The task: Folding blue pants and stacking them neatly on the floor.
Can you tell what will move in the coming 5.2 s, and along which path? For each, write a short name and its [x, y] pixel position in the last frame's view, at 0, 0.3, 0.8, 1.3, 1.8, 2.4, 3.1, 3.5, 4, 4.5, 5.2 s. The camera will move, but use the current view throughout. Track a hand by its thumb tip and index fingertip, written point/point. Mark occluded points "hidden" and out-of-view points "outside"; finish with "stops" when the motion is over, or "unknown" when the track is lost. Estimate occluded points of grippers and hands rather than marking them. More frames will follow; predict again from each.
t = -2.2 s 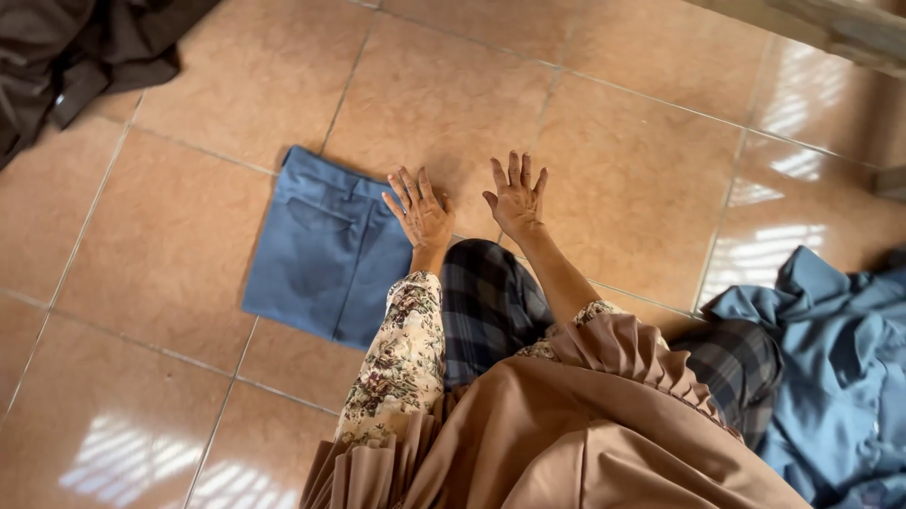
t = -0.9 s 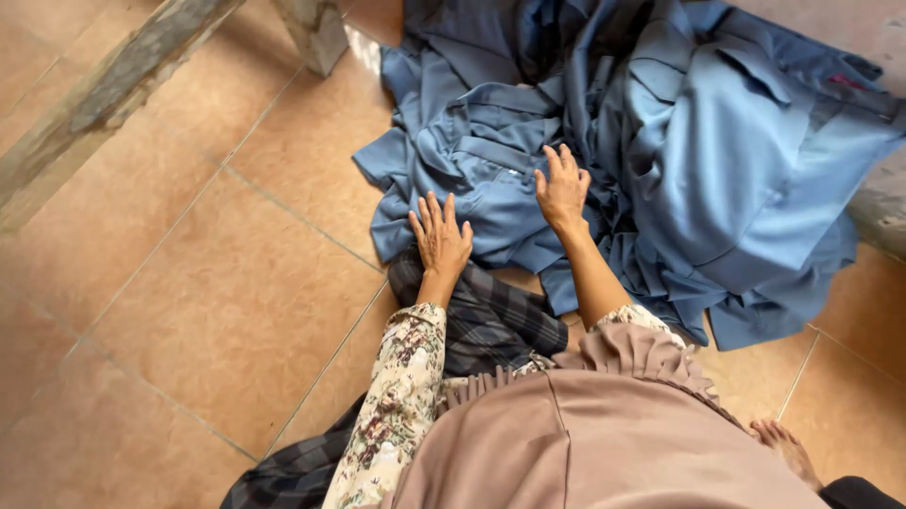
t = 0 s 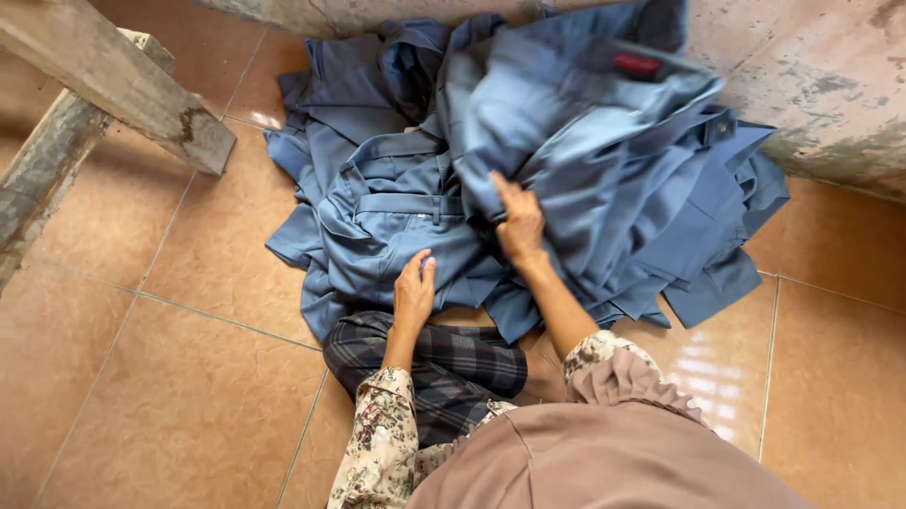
blue pants: [595, 148] [531, 187] [498, 199] [480, 258] [415, 316] [417, 300] [299, 364] [234, 433] [237, 501] outside outside
left hand: [431, 262]/[430, 252] [408, 258]/[407, 247] [404, 245]/[404, 229] [339, 275]/[357, 267] [266, 335]/[255, 346] [280, 399]/[301, 399] outside outside outside outside outside
right hand: [508, 208]/[492, 175] [465, 257]/[439, 231] [541, 160]/[562, 120] [366, 280]/[353, 265] [292, 271]/[292, 257] [316, 434]/[294, 416] [314, 425]/[289, 427] [235, 488]/[205, 502] outside outside [309, 417]/[298, 412]

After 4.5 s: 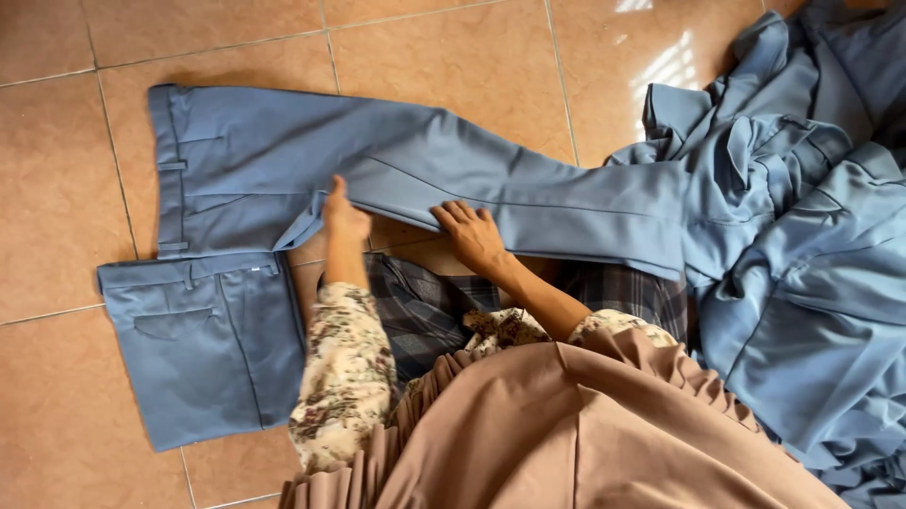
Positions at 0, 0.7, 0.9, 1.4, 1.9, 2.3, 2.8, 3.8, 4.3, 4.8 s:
blue pants: [411, 170] [352, 173] [357, 170] [362, 167] [359, 172] [370, 176] [432, 177] [384, 167] [454, 159] [450, 172]
left hand: [332, 160]/[340, 190] [348, 217]/[348, 203] [397, 233]/[401, 224] [397, 230]/[397, 228] [392, 233]/[389, 208] [417, 240]/[418, 208] [587, 242]/[573, 219] [410, 238]/[395, 211] [512, 253]/[498, 219] [507, 290]/[505, 287]
right hand: [448, 226]/[432, 206] [533, 202]/[533, 189] [537, 206]/[549, 195] [547, 208]/[555, 204] [522, 206]/[546, 203] [563, 174]/[571, 171] [635, 132]/[649, 113] [543, 207]/[559, 192] [574, 141]/[584, 117] [464, 249]/[470, 217]

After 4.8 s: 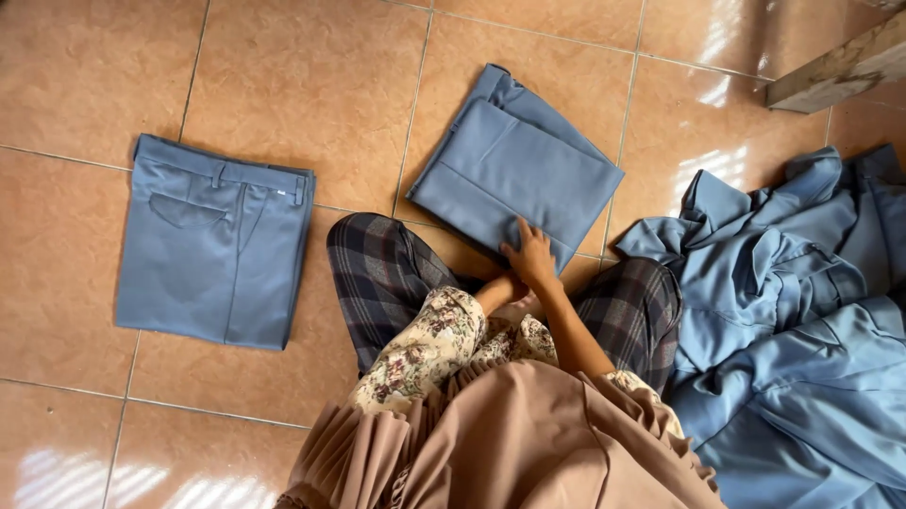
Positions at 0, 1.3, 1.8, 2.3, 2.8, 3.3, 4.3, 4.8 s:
blue pants: [515, 170] [464, 183] [549, 188] [532, 187] [488, 180] [219, 228] [235, 257] [216, 246]
left hand: [528, 299]/[524, 295] [474, 188]/[459, 180] [519, 224]/[498, 205] [502, 237]/[477, 222] [442, 203]/[423, 191] [194, 305]/[157, 303] [260, 346]/[235, 356] [216, 333]/[172, 333]
right hand: [502, 246]/[518, 218] [494, 270]/[488, 252] [552, 255]/[536, 263] [571, 241]/[562, 251] [584, 167]/[585, 179] [288, 143]/[300, 126] [305, 215]/[315, 190] [274, 230]/[250, 200]

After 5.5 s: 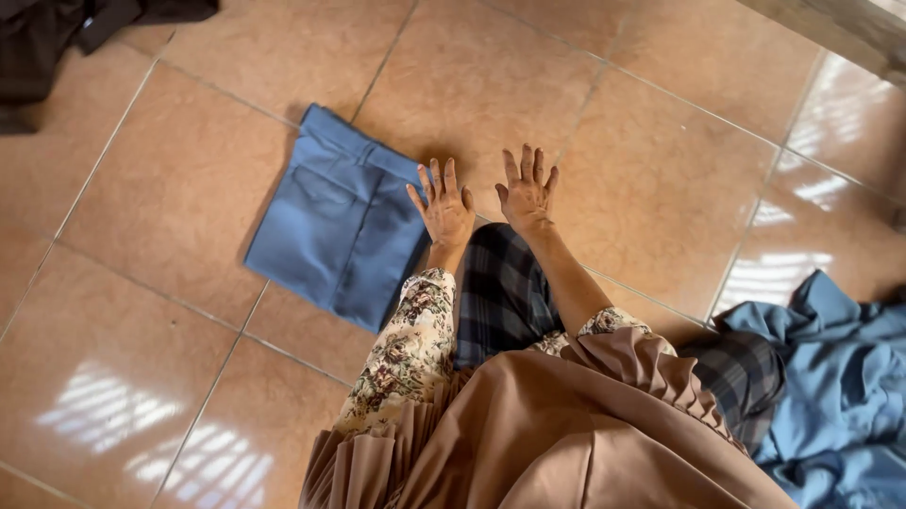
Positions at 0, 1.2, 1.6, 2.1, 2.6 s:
blue pants: outside outside outside outside [860, 406]
left hand: [464, 190]/[449, 159] [796, 415]/[828, 409] [841, 442]/[846, 433] outside/[863, 406] [733, 199]/[742, 220]
right hand: [497, 186]/[506, 149] outside outside [884, 440]/outside [817, 307]/[839, 289]

